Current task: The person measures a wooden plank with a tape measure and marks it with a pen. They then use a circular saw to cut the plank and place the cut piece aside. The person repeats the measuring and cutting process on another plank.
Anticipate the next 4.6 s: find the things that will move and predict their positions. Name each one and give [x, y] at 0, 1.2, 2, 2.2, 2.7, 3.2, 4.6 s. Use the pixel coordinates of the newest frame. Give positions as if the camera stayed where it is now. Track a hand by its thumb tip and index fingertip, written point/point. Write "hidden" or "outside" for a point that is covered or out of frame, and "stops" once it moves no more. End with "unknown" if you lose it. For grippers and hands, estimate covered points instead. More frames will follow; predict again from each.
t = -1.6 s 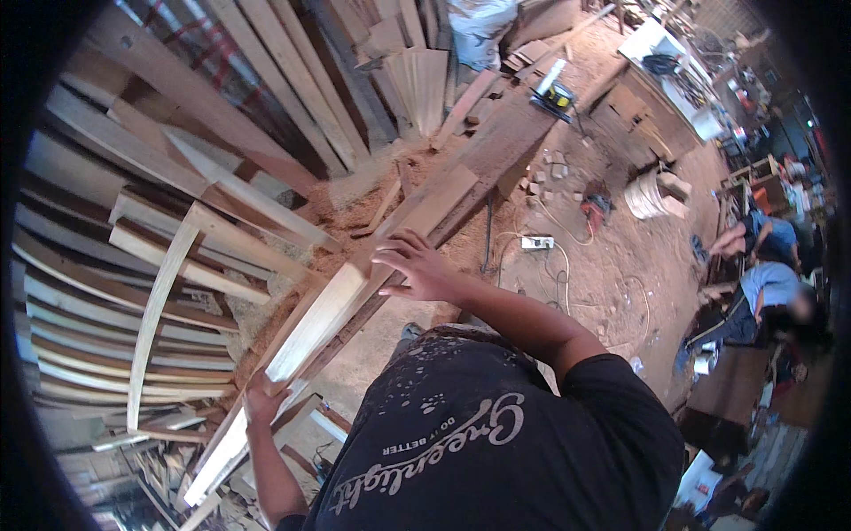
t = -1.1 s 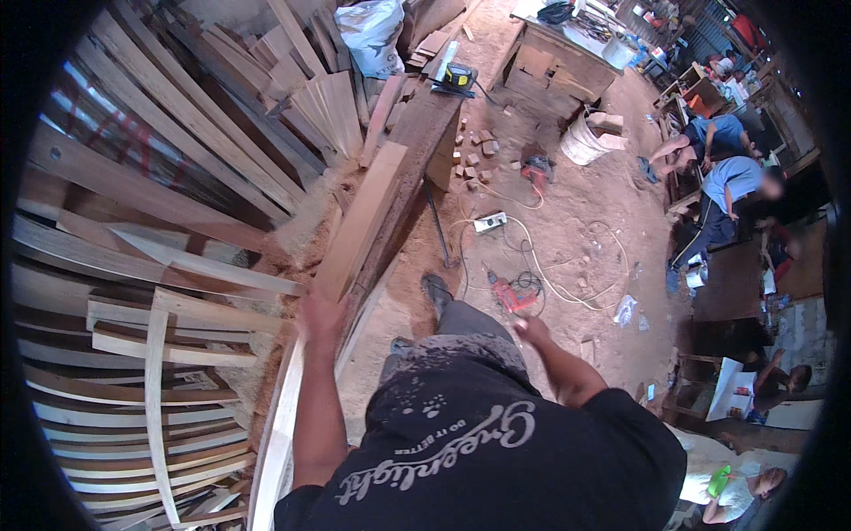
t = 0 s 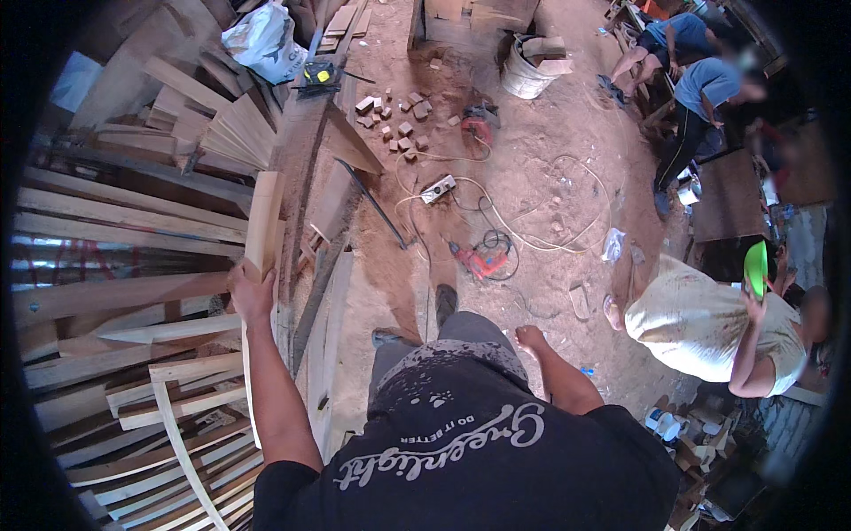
pale wooden plank: [259, 265] [263, 275] [215, 356] [233, 363] [238, 350] [271, 303] [287, 290]
red circular saw: [479, 129] [479, 129] [479, 129] [476, 122] [523, 127] [524, 162] [547, 294]
left hand: [274, 272]/[244, 261] [279, 262]/[245, 253] [323, 348]/[287, 336] [377, 354]/[345, 360] [393, 401]/[364, 407] [291, 338]/[243, 334] [298, 291]/[294, 283]
right hand: [512, 328]/[515, 336] [514, 249]/[520, 259] [459, 136]/[461, 139] [462, 138]/[459, 137] [516, 122]/[517, 116] [524, 145]/[528, 145] [532, 295]/[536, 290]

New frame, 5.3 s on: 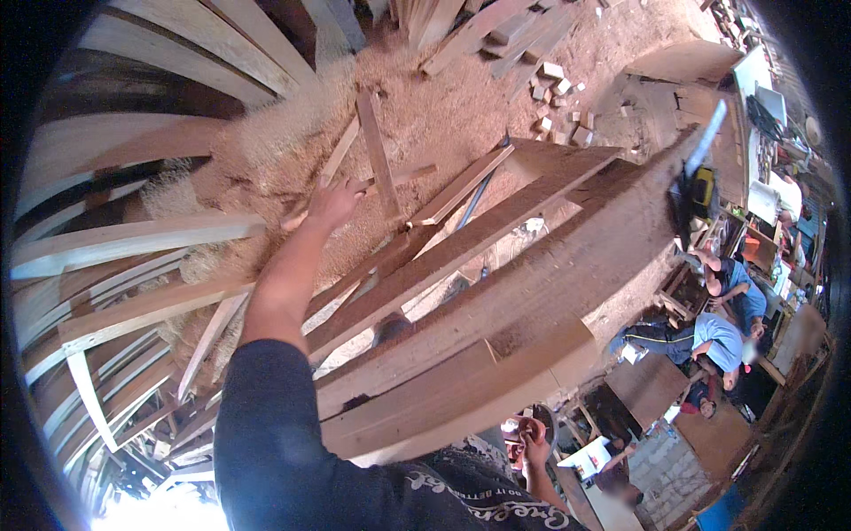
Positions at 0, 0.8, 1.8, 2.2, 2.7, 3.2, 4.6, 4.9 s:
pale wooden plank: [445, 422] [445, 422] [356, 424] [381, 422] [379, 434] [373, 429] [362, 438] [359, 438]
red circular saw: [528, 437] [523, 358] [534, 367] [526, 363] [534, 361] [604, 389] [556, 431] [553, 433]
wooden square cutting guide: [362, 166] [377, 485] [380, 376] [393, 382] [391, 391] [394, 381] [399, 400] [398, 403]
left hand: [356, 195]/[355, 185] [396, 480]/[386, 479] [391, 405]/[327, 387] [395, 412]/[342, 396] [397, 417]/[348, 408] [396, 414]/[342, 394] [414, 419]/[365, 402] [414, 419]/[366, 404]
right hand: [521, 434]/[526, 427] [510, 365]/[516, 356] [517, 367]/[523, 359] [512, 368]/[519, 358] [535, 360]/[535, 352] [606, 409]/[610, 389] [559, 473]/[563, 446] [563, 480]/[566, 456]

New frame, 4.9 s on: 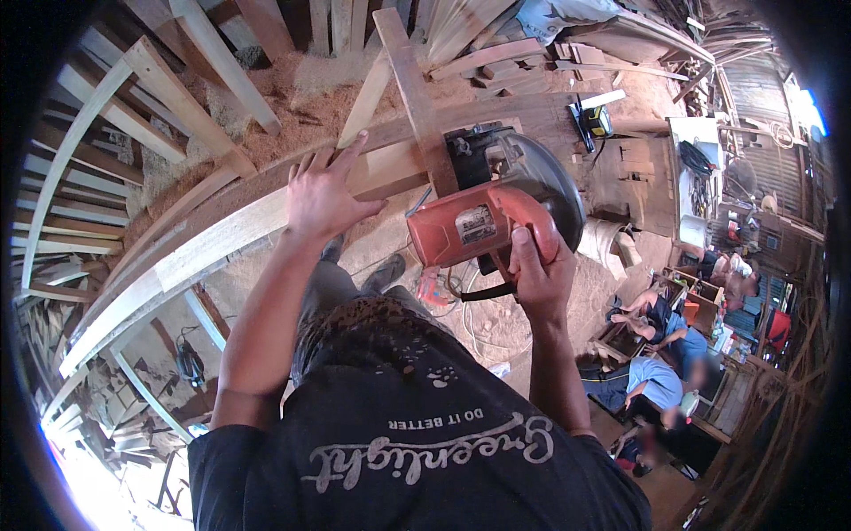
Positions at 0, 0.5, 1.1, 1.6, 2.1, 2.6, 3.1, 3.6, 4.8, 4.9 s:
red circular saw: [499, 210] [497, 208] [498, 203] [494, 202] [498, 203] [499, 208] [498, 204] [497, 201] [493, 187] [494, 186]
right hand: [515, 231]/[514, 220] [525, 225]/[516, 227] [520, 218]/[514, 209] [527, 210]/[516, 222] [519, 216]/[512, 212] [520, 215]/[512, 225] [518, 216]/[512, 208] [516, 212]/[512, 205] [516, 193]/[508, 207] [516, 193]/[508, 207]

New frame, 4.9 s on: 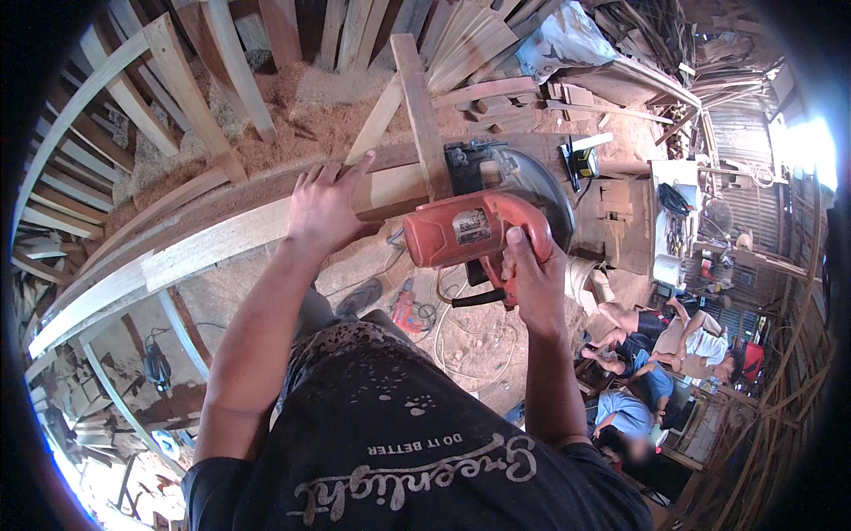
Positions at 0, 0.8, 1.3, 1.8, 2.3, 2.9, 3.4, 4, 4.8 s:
pale wooden plank: [326, 207] [325, 206] [327, 208] [325, 206] [325, 207] [320, 211] [304, 204] [334, 189] [281, 179]
red circular saw: [492, 219] [489, 212] [490, 219] [489, 207] [487, 200] [483, 183] [489, 198] [509, 331] [478, 270]
wooden square cutting guide: [407, 129] [404, 127] [405, 128] [404, 125] [402, 123] [400, 128] [395, 112] [377, 140] [271, 140]
left hand: [371, 224]/[368, 152] [372, 224]/[367, 154] [373, 225]/[370, 150] [373, 228]/[370, 153] [373, 230]/[369, 153] [369, 225]/[369, 154] [365, 218]/[362, 149] [341, 222]/[340, 147] [278, 238]/[256, 143]
right hand: [513, 227]/[503, 240] [509, 222]/[501, 228] [515, 232]/[506, 240] [509, 217]/[503, 224] [506, 205]/[502, 217] [503, 184]/[493, 195] [497, 196]/[495, 189] [518, 328]/[512, 326] [469, 272]/[472, 268]

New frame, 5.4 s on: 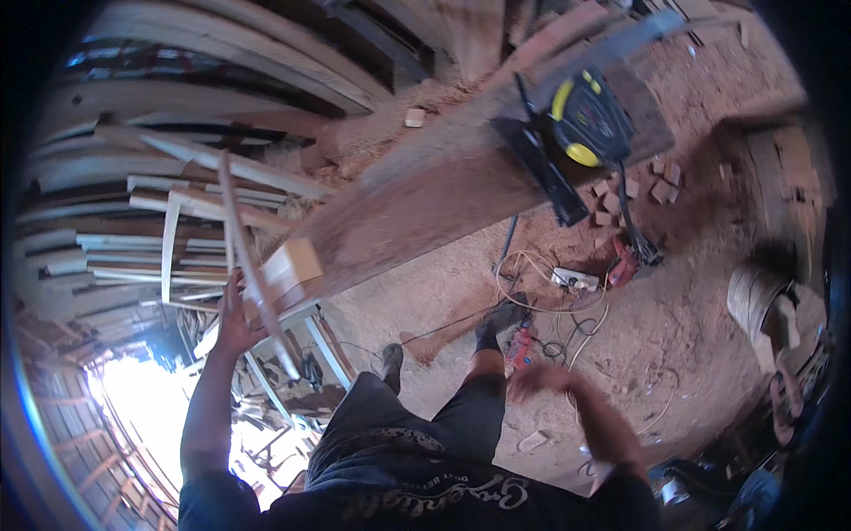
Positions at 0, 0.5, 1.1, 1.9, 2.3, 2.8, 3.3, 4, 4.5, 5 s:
pale wooden plank: [261, 292] [263, 299] [260, 299] [243, 296] [213, 337] [226, 332] [226, 401] [265, 390] [272, 389] [283, 395]
wooden square cutting guide: [247, 265] [286, 248] [281, 238] [463, 188] [402, 94] [327, 157] hidden hidden hidden hidden
left hand: [272, 330]/[231, 274] [298, 317]/[261, 258] [298, 313]/[253, 249] [247, 290]/[244, 263] [187, 325]/[216, 317] [212, 346]/[235, 331] [234, 377]/[235, 350] [267, 386]/[263, 363] [279, 385]/[271, 365] [294, 388]/[287, 372]
right hand: [522, 385]/[512, 387] [479, 505]/[474, 485] [347, 299]/[379, 282] [572, 282]/[553, 285] [470, 133]/[471, 134] [314, 121]/[324, 131] [144, 372]/[140, 350] [210, 331]/[221, 303] [203, 310]/[233, 273] [252, 332]/[256, 291]

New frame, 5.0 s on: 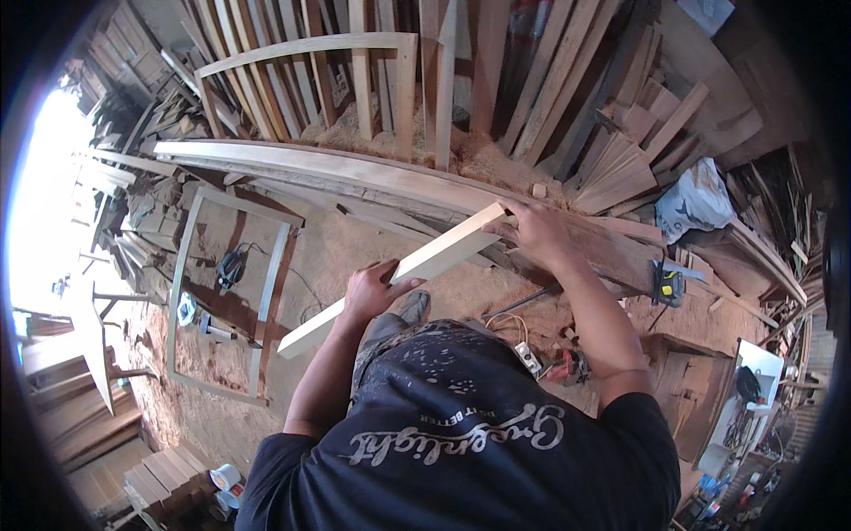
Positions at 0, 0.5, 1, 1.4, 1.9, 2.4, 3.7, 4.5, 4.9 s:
pale wooden plank: [394, 279] [402, 264] [404, 261] [403, 265] [405, 278] [410, 270] [382, 264] [392, 260] [390, 269]
left hand: [420, 282]/[400, 262] [413, 282]/[393, 259] [419, 279]/[388, 255] [422, 279]/[395, 255] [424, 292]/[401, 259] [416, 290]/[398, 257] [387, 281]/[376, 250] [397, 284]/[386, 250] [398, 289]/[395, 254]
right hand: [493, 221]/[506, 202] [461, 225]/[483, 177] [468, 187]/[464, 177] [470, 188]/[461, 187] [431, 241]/[431, 214] [427, 221]/[414, 213] [445, 233]/[450, 227] [405, 219]/[403, 208] [477, 194]/[457, 195]

